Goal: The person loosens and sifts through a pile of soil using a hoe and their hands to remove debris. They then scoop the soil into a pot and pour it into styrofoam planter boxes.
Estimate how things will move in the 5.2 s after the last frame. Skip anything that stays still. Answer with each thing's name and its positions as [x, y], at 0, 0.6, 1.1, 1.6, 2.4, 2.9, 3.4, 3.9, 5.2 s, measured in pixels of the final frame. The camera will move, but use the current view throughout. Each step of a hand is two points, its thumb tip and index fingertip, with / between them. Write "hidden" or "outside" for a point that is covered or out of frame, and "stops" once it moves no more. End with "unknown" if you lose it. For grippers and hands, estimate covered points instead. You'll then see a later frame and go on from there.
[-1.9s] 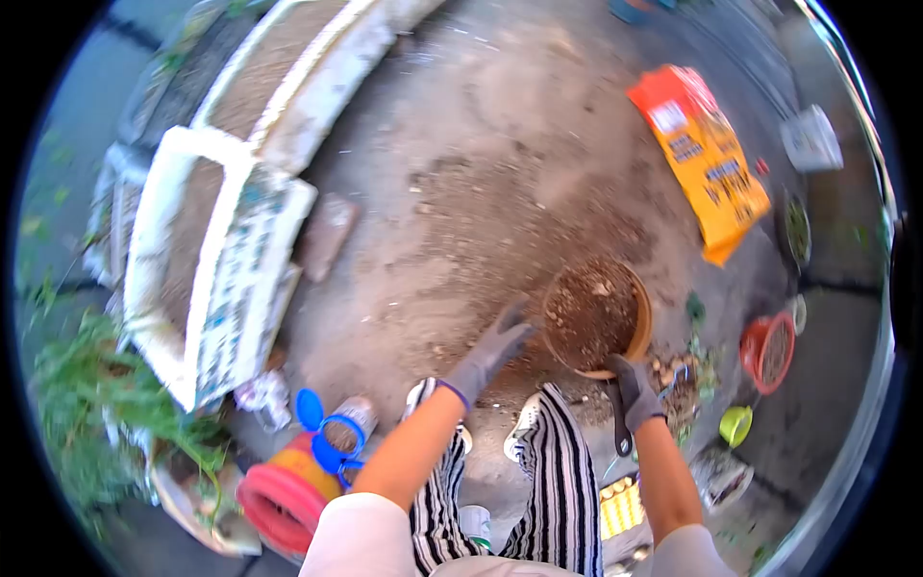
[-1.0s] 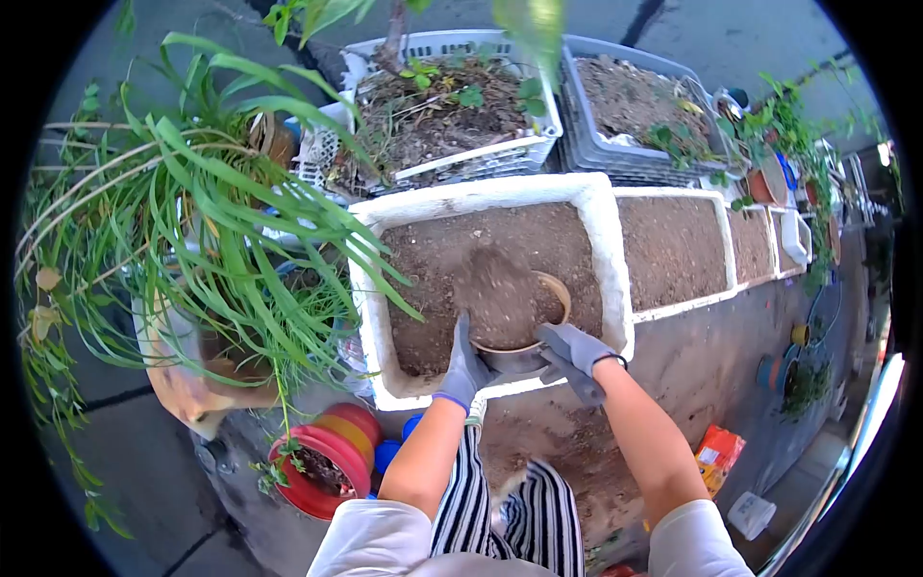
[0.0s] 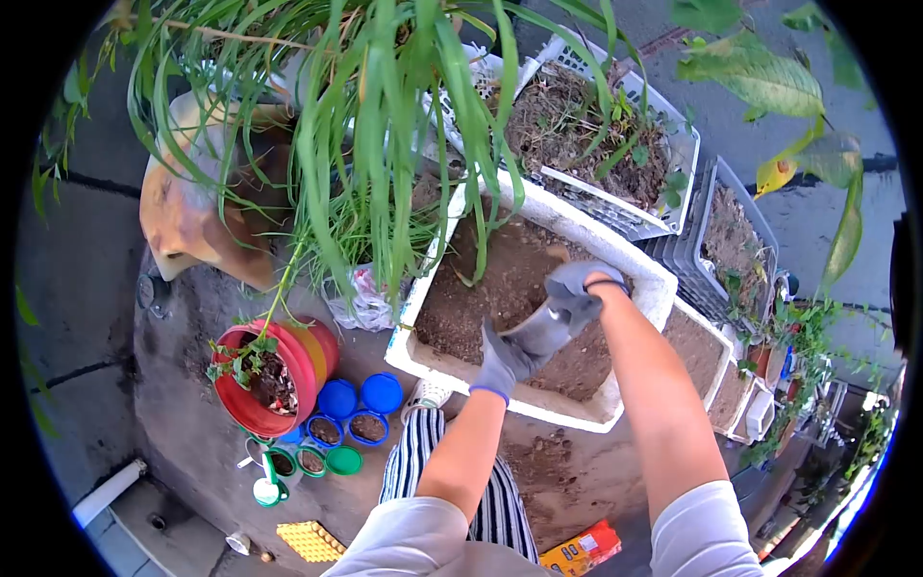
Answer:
metal saucepan with handle: [539, 332] [528, 367] [571, 368] [575, 513] [506, 569] [521, 548] [503, 518] [487, 531] [507, 537]
left hand: [484, 314]/[529, 317] [491, 382]/[529, 364] [530, 388]/[569, 388] [560, 483]/[559, 467] [538, 457]/[542, 438] [547, 463]/[554, 454] [514, 506]/[517, 495] [506, 542]/[515, 538] [496, 493]/[498, 485]
right hand: [555, 299]/[560, 295] [509, 336]/[517, 328] [585, 360]/[594, 360] [564, 540]/[545, 537] [492, 567]/[486, 566] [505, 551]/[500, 554] [481, 522]/[484, 531] [468, 529]/[469, 526] [456, 541]/[460, 540]

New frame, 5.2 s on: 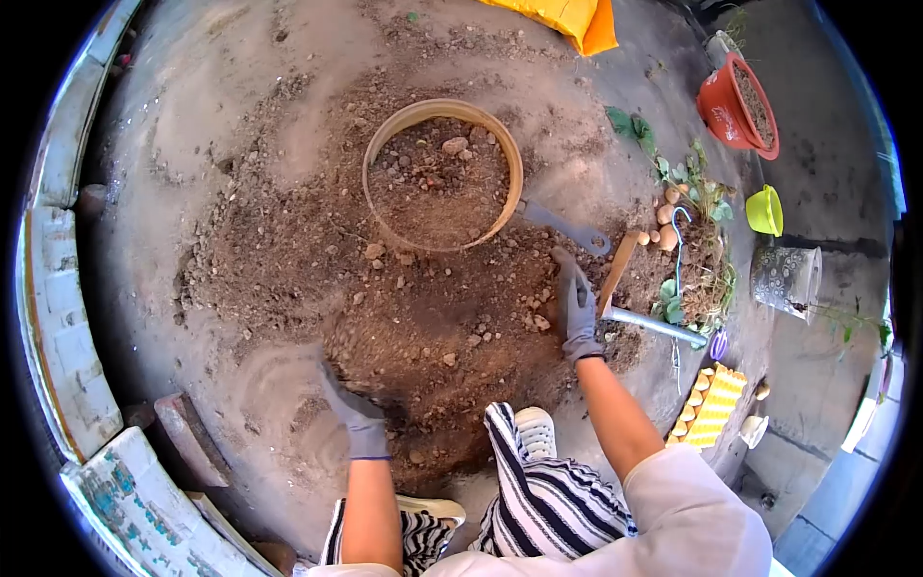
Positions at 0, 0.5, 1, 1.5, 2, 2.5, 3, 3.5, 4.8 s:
metal saucepan with handle: [443, 176] [443, 176] [443, 176] [443, 176] [443, 176] [443, 176] [437, 179] [478, 306] hidden
left hand: [319, 367]/[320, 345] [391, 323]/[387, 308] [371, 193]/[370, 169] [299, 307]/[271, 304] [381, 309]/[372, 300] [390, 180]/[383, 160] [376, 200]/[364, 192] [393, 319]/[385, 298] unknown
right hand: [564, 273]/[559, 256] [448, 303]/[430, 282] [533, 160]/[517, 136] [530, 237]/[539, 219] [456, 281]/[438, 272] [487, 197]/[498, 146] [500, 199]/[498, 209] [545, 362]/[562, 371] unknown

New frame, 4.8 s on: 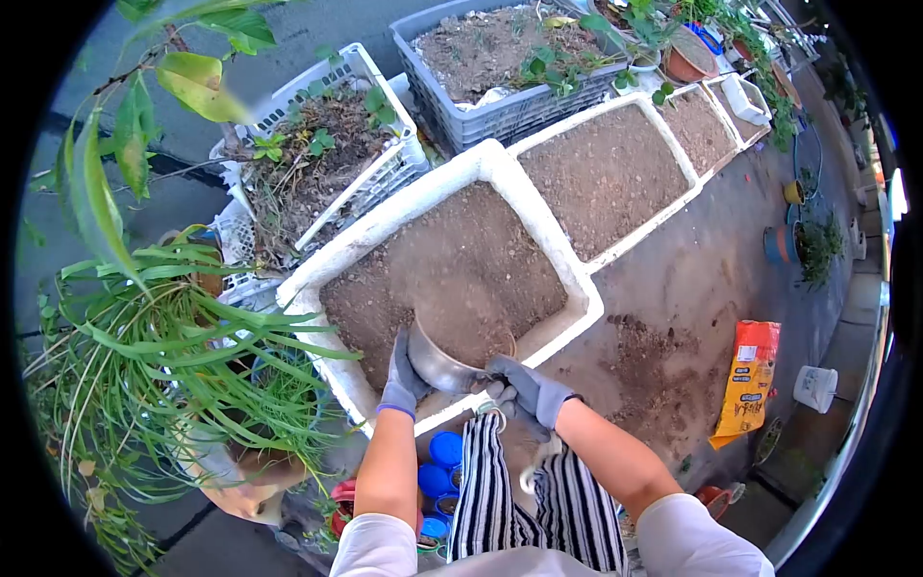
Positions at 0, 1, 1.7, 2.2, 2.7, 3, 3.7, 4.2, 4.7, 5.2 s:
metal saucepan with handle: [461, 343] [484, 255] [498, 310] [529, 316] [452, 334] [498, 349] [678, 472] [710, 413] [642, 326] [647, 396]
left hand: [399, 325]/[435, 323] [434, 227]/[453, 233] [501, 260]/[461, 271] [508, 264]/[498, 276] [387, 317]/[417, 316] [427, 336]/[454, 332] [628, 466]/[634, 461] [628, 414]/[618, 404] [566, 369]/[554, 356] [618, 403]/[618, 387]
right hand: [494, 366]/[495, 382] [508, 258]/[513, 265] [535, 332]/[517, 348] [553, 364]/[535, 378] [495, 378]/[484, 413] [555, 415]/[540, 439] [671, 510]/[664, 514] [686, 443]/[692, 435] [649, 352]/[653, 337] [652, 432]/[656, 416]

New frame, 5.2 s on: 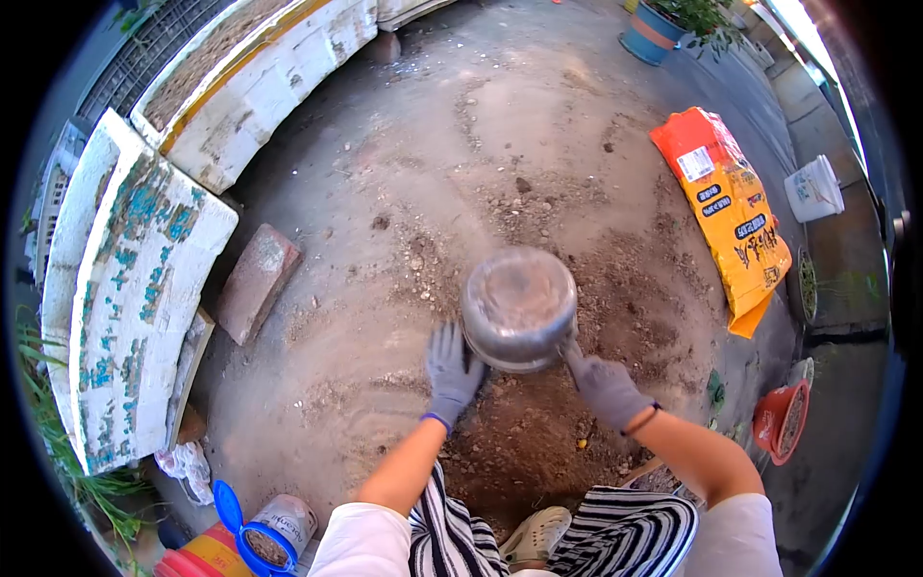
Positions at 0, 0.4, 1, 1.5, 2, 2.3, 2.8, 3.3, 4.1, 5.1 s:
metal saucepan with handle: [519, 307] [572, 254] [529, 235] [630, 292] [620, 140] [588, 192] [645, 255] [615, 319] [694, 320] [667, 291]
left hand: [479, 355]/[456, 322] [425, 297]/[409, 265] [496, 295]/[485, 264] [483, 329]/[478, 292] [445, 268]/[430, 239] [446, 268]/[431, 239] [444, 270]/[432, 241] [444, 274]/[432, 244] [476, 365]/[470, 338] [516, 372]/[491, 319]
right hand: [582, 377]/[571, 338] [625, 344]/[628, 294] [570, 316]/[569, 277] [655, 386]/[661, 354] [612, 181]/[633, 175] [594, 264]/[609, 232] [664, 340]/[672, 311] [610, 405]/[631, 370] [693, 358]/[692, 370] [685, 325]/[696, 322]

